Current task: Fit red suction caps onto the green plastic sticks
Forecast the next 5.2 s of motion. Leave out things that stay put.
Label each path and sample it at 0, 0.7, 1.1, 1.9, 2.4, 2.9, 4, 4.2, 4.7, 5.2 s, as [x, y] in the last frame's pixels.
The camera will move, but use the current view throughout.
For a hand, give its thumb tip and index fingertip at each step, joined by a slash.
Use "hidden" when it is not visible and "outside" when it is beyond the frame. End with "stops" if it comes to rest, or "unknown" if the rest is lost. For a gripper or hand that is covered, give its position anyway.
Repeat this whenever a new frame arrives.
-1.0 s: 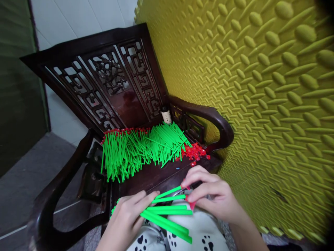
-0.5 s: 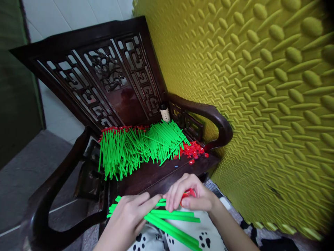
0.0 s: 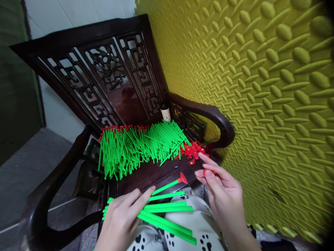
bunch of green plastic sticks: [151, 211] [150, 216] [151, 218] [152, 217] [152, 211] [146, 201] [147, 201] [147, 203] [148, 206] [149, 207]
red suction cap: [182, 179] [189, 187] [191, 189] [189, 183] [183, 171] [174, 174] [176, 171] [177, 170] [179, 172] [181, 174]
red suction cap: [208, 172] [200, 206] [200, 210] [197, 203] [188, 187] [177, 179] [179, 179] [179, 180] [182, 181] [184, 186]
red suction cap: hidden hidden hidden hidden hidden hidden [202, 173] [193, 188] [192, 196] [191, 203]
left hand: [143, 206]/[154, 188] [140, 208]/[152, 191] [142, 209]/[155, 190] [147, 211]/[157, 189] [141, 204]/[155, 184] [138, 200]/[152, 185] [135, 203]/[153, 182] [135, 203]/[152, 182] [137, 203]/[155, 183] [135, 205]/[157, 184]
right hand: [204, 174]/[205, 170] [199, 205]/[196, 202] [196, 208]/[189, 199] [198, 195]/[190, 207] [188, 181]/[178, 185] [202, 160]/[199, 157] [199, 176]/[197, 167] [192, 188]/[184, 180] [191, 196]/[191, 192] [191, 205]/[191, 199]

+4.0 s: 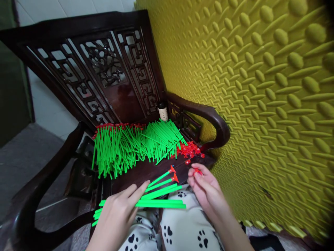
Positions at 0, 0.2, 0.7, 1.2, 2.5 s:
bunch of green plastic sticks: [142, 200] [142, 202] [144, 205] [145, 206] [147, 212]
red suction cap: [172, 170] [173, 169] [175, 171] [177, 173] [182, 177]
red suction cap: [175, 178] [175, 179] [177, 180] [180, 184] [185, 189]
red suction cap: [198, 172] [189, 187] [188, 195] [187, 202] [192, 208]
left hand: [130, 202]/[149, 181] [130, 202]/[148, 181] [132, 202]/[151, 182] [130, 204]/[152, 183] [138, 203]/[156, 185]
right hand: [195, 175]/[194, 166] [187, 187]/[180, 179] [187, 194]/[187, 191] [187, 204]/[187, 198] [193, 204]/[184, 204]

